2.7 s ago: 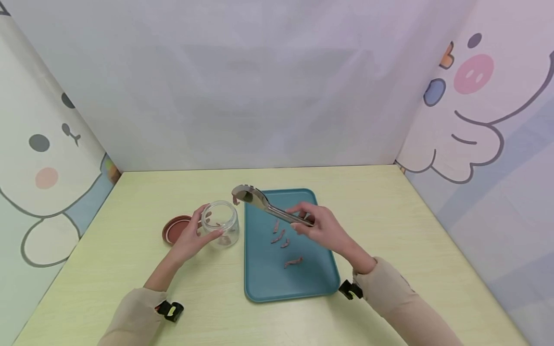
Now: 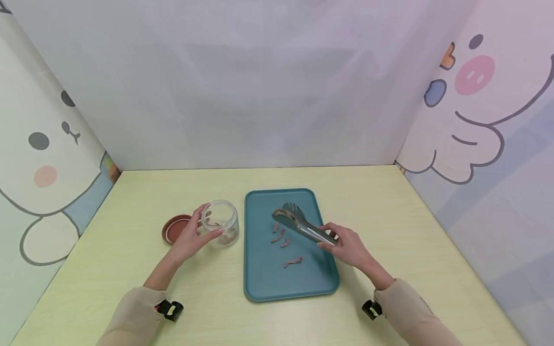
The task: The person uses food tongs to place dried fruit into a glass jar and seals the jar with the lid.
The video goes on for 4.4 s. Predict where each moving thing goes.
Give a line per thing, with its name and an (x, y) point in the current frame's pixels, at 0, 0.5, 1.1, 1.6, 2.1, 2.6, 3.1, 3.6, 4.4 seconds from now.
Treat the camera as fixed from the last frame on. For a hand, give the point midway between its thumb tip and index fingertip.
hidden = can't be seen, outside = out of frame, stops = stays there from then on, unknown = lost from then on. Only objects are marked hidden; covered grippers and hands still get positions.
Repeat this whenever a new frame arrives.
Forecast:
metal food tongs: (306, 228) (301, 232) (298, 232) (300, 230) (299, 218) (289, 208) (272, 206) (259, 209) (258, 210)
right hand: (319, 240) (314, 243) (312, 243) (313, 240) (312, 229) (302, 218) (287, 217) (273, 220) (273, 221)

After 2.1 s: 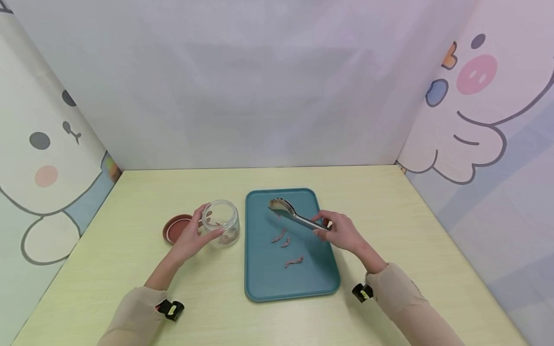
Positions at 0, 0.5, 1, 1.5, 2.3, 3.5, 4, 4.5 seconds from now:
metal food tongs: (300, 218) (290, 208) (274, 206) (260, 209) (259, 210) (316, 228) stops
right hand: (314, 229) (304, 218) (288, 217) (274, 220) (274, 221) (331, 235) stops

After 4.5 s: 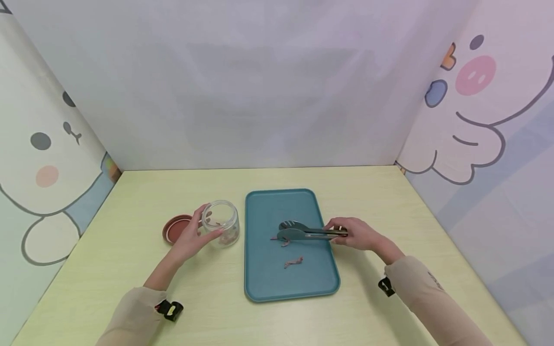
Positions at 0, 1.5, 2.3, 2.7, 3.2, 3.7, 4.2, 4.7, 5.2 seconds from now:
metal food tongs: (314, 233) (321, 219) (292, 202) (279, 210) (263, 213) (276, 211) (306, 220) (326, 235) (326, 240)
reddish dried fruit strip: (275, 238) (284, 207) (246, 194) (233, 203) hidden hidden hidden hidden hidden
right hand: (330, 239) (336, 227) (310, 210) (296, 217) (280, 219) (293, 218) (321, 227) (342, 241) (342, 245)

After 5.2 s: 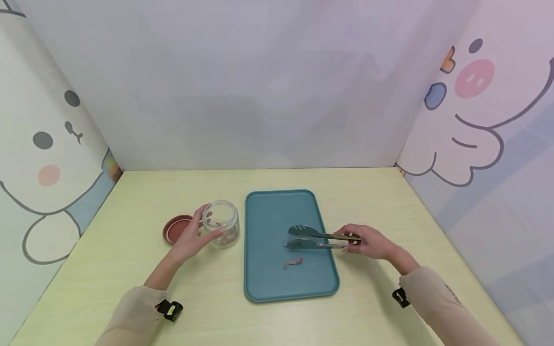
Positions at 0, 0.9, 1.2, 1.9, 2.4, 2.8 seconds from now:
metal food tongs: (325, 240) (325, 243) (326, 240) (319, 215) (304, 205) (288, 202)
reddish dried fruit strip: (286, 245) (285, 240) (286, 237) (277, 209) (260, 200) (244, 199)
right hand: (341, 246) (343, 250) (342, 247) (337, 223) (323, 211) (306, 209)

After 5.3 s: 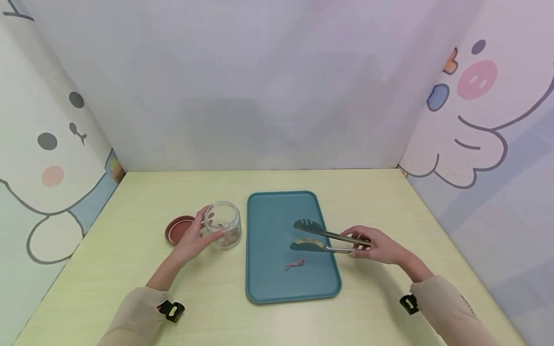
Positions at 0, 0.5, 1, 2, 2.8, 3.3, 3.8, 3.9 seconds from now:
metal food tongs: (332, 242) (342, 257) (340, 260) (334, 261) (327, 233) (313, 213) (294, 201) (292, 201)
reddish dried fruit strip: (295, 264) (295, 264) (295, 264) (290, 263) (284, 228) (267, 207) (247, 199) (245, 198)
right hand: (349, 249) (360, 261) (358, 265) (354, 268) (346, 243) (332, 221) (316, 210) (312, 208)

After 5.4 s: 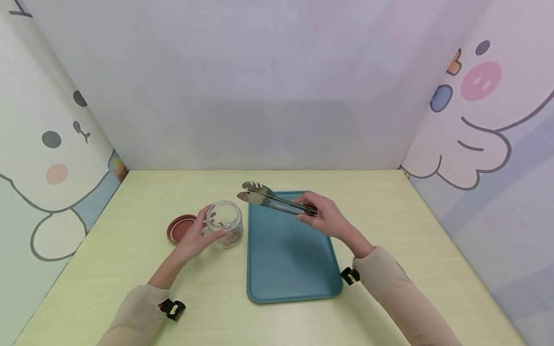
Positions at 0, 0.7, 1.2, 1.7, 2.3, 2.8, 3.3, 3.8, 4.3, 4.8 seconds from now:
metal food tongs: (278, 202) (302, 202) (324, 204) (341, 211) (357, 219) (362, 224) (363, 228) (364, 231) (365, 234) (365, 237)
right hand: (295, 213) (313, 214) (328, 214) (343, 216) (360, 221) (365, 225) (367, 228) (368, 231) (369, 235) (369, 240)

